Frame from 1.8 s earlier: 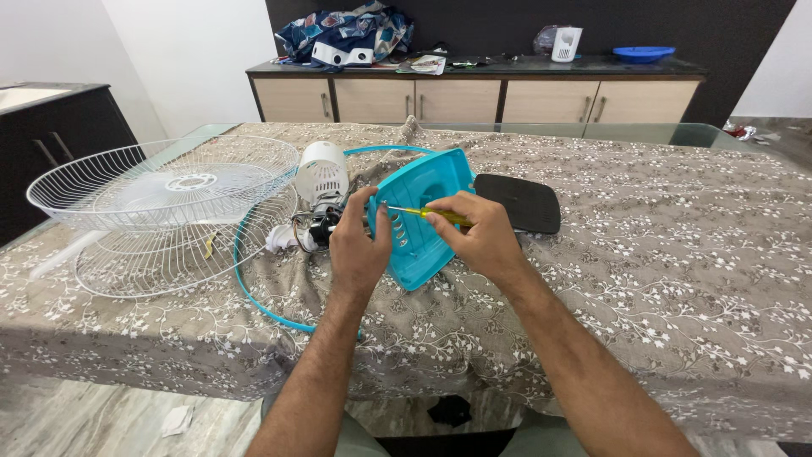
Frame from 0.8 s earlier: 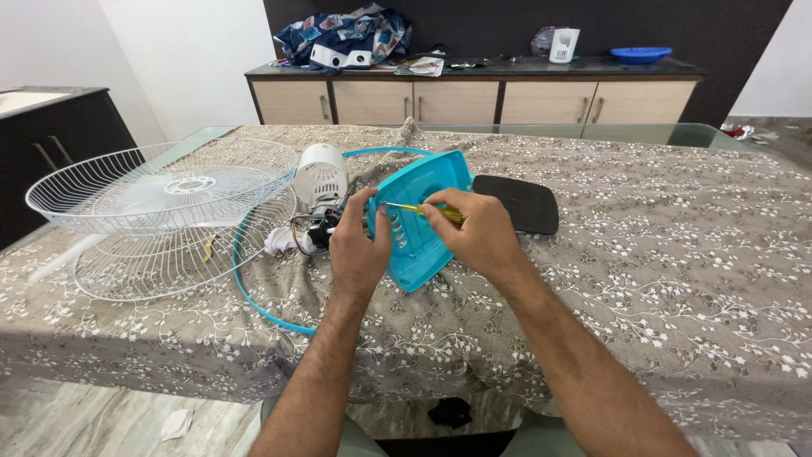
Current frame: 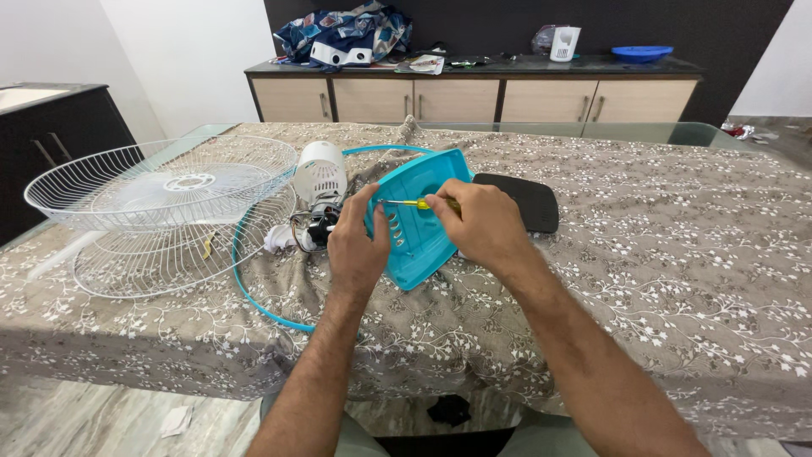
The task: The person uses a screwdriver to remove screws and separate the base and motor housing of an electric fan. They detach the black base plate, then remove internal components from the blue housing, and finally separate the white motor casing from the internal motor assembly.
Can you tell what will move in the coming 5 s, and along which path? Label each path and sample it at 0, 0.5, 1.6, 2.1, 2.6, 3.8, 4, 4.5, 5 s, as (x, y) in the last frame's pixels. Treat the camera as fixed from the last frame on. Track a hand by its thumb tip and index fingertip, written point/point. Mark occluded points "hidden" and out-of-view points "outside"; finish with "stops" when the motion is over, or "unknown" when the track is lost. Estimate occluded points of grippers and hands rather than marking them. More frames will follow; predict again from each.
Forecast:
yellow-handled screwdriver: (426, 203) (424, 203) (416, 207) (422, 205) (420, 209) (446, 248) (436, 260) (441, 260) (432, 261)
left hand: (379, 208)/(373, 186) (378, 208)/(372, 185) (378, 208)/(372, 184) (379, 207)/(372, 183) (379, 208)/(371, 182) (375, 236)/(359, 228) (375, 236)/(359, 229) (375, 235)/(358, 226) (378, 236)/(365, 232)
right hand: (429, 202)/(442, 204) (424, 206)/(436, 203) (420, 202)/(437, 210) (415, 210)/(429, 200) (415, 216)/(428, 203) (442, 262)/(440, 258) (440, 279)/(441, 266) (455, 284)/(445, 272) (438, 272)/(442, 265)

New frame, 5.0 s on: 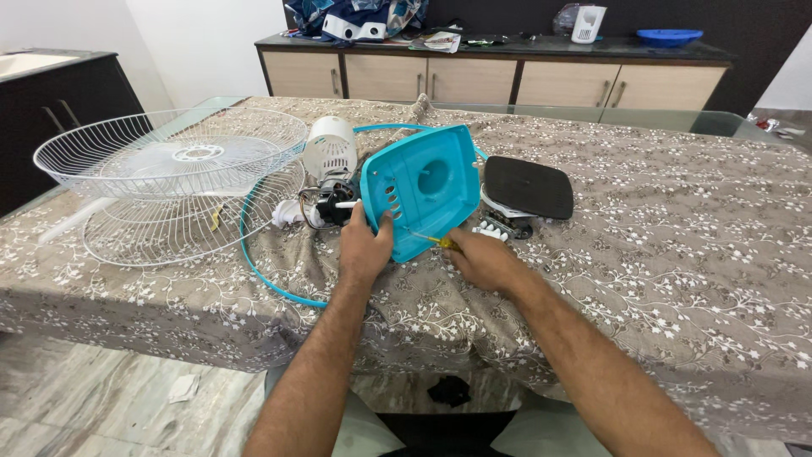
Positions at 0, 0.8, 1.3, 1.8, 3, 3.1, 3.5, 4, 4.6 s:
yellow-handled screwdriver: (441, 242) (407, 239) (414, 234) (428, 217) (448, 247) (447, 247) (440, 252) (438, 254) (433, 254)
left hand: (388, 215)/(375, 210) (388, 215)/(370, 198) (411, 251)/(387, 210) stops
right hand: (447, 254)/(451, 247) (404, 254)/(409, 250) (409, 251)/(415, 245) (426, 225)/(420, 222) (453, 255)/(455, 242) (452, 255)/(453, 241) (443, 258)/(450, 249) stops

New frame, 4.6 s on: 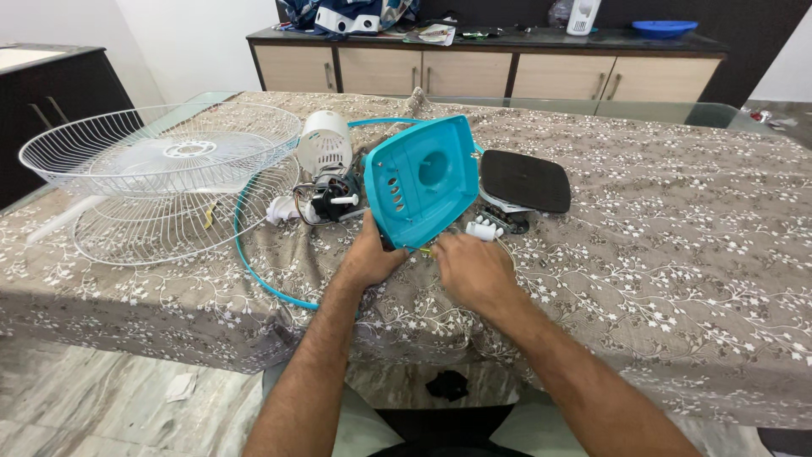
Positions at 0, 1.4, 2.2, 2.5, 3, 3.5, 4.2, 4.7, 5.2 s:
yellow-handled screwdriver: (430, 251) (431, 251) (470, 230) (480, 229) (489, 202) (531, 201) (538, 210) (454, 228) (468, 220)
blue plastic fan base housing: (421, 182) (418, 179) (390, 173) (388, 197) (384, 196) stops
left hand: (405, 254)/(377, 211) (404, 251)/(378, 209) (350, 223)/(344, 200) (332, 213)/(307, 192) (458, 268)/(458, 252) (443, 282)/(446, 262) (442, 278)/(442, 262) (420, 241)/(417, 228) (434, 241)/(428, 241)
right hand: (438, 252)/(445, 249) (431, 258)/(436, 257) (471, 232)/(477, 234) (474, 233)/(478, 237) (480, 206)/(479, 210) (524, 209)/(528, 220) (529, 224)/(536, 223) (445, 232)/(449, 224) (458, 225)/(457, 218)

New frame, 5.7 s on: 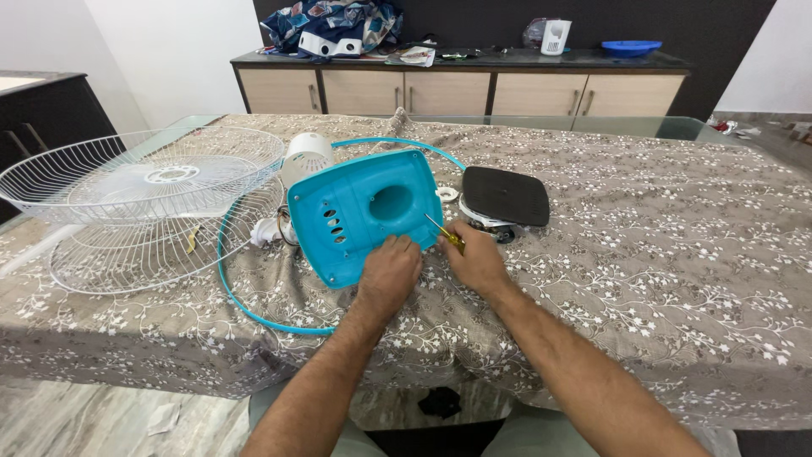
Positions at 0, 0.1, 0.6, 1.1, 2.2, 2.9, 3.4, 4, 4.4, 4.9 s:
left hand: (419, 261)/(413, 259) (418, 261)/(413, 259) (410, 254)/(405, 255) (403, 253)/(399, 253) stops
right hand: (440, 238)/(442, 235) (438, 241)/(447, 240) (450, 243)/(454, 233) (453, 253)/(463, 248) (448, 247)/(459, 250) (449, 253)/(454, 247) (451, 249)/(457, 254) (449, 247)/(458, 246) (447, 247)/(462, 250) (444, 248)/(455, 244)

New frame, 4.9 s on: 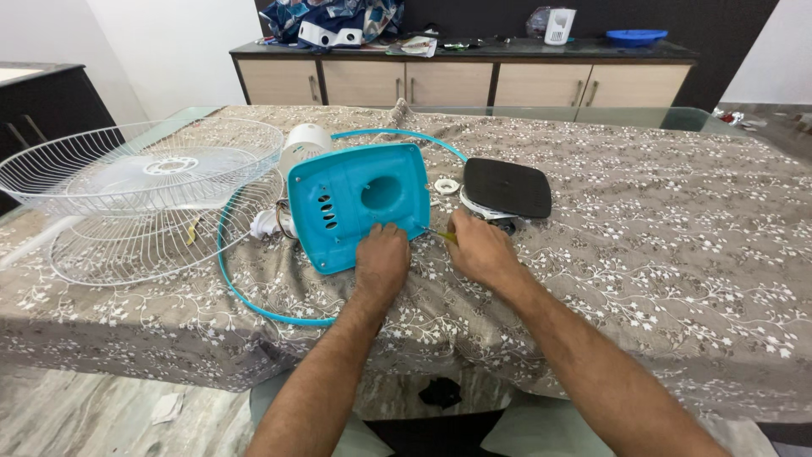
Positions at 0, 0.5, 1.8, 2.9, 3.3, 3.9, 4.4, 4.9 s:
blue plastic fan base housing: (359, 206) (360, 205) (359, 206) (359, 205) (360, 206) (357, 205) (370, 200) (444, 136)
left hand: (401, 243)/(398, 242) (400, 242)/(398, 242) (399, 244)/(399, 243) (397, 245)/(398, 242) (396, 246)/(399, 243) (397, 201)/(390, 207) (330, 201)/(315, 195) (394, 170)/(393, 171)
right hand: (444, 238)/(454, 233) (446, 238)/(457, 240) (442, 233)/(454, 242) (435, 243)/(451, 237) (437, 244)/(450, 240) (427, 242)/(435, 249) (435, 233)/(447, 243) (433, 221)/(435, 219)

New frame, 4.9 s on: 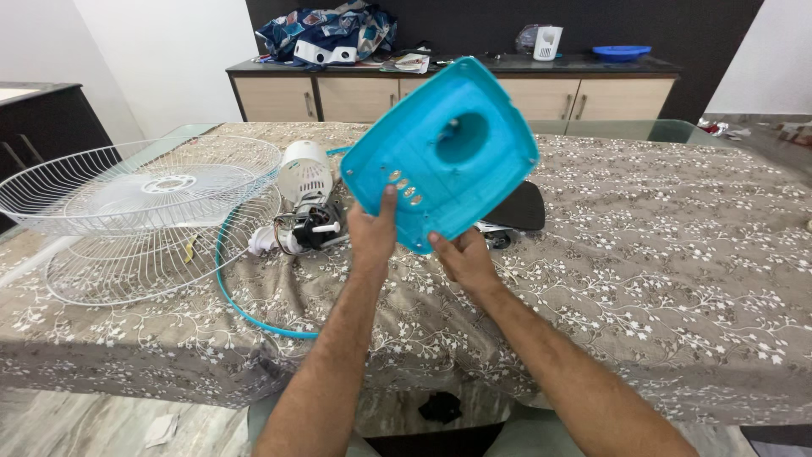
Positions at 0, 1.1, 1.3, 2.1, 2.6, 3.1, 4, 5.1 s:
yellow-handled screwdriver: hidden (601, 214) (582, 222) (564, 236) (497, 214) (426, 230) (456, 235) (441, 253)
blue plastic fan base housing: (439, 155) (567, 161) (554, 153) stops
left hand: (392, 188)/(390, 188) (427, 255)/(412, 227) (391, 266)/(375, 240) (383, 263)/(372, 244) (399, 283)/(372, 243) (397, 262)/(375, 236) (418, 298)/(403, 260) (340, 236)/(307, 199)
right hand: (430, 237)/(433, 234) (573, 213)/(593, 224) (552, 231)/(585, 227) (562, 245)/(575, 246) (492, 223)/(498, 226) (418, 241)/(422, 249) (445, 240)/(454, 248) (432, 257)/(444, 267)

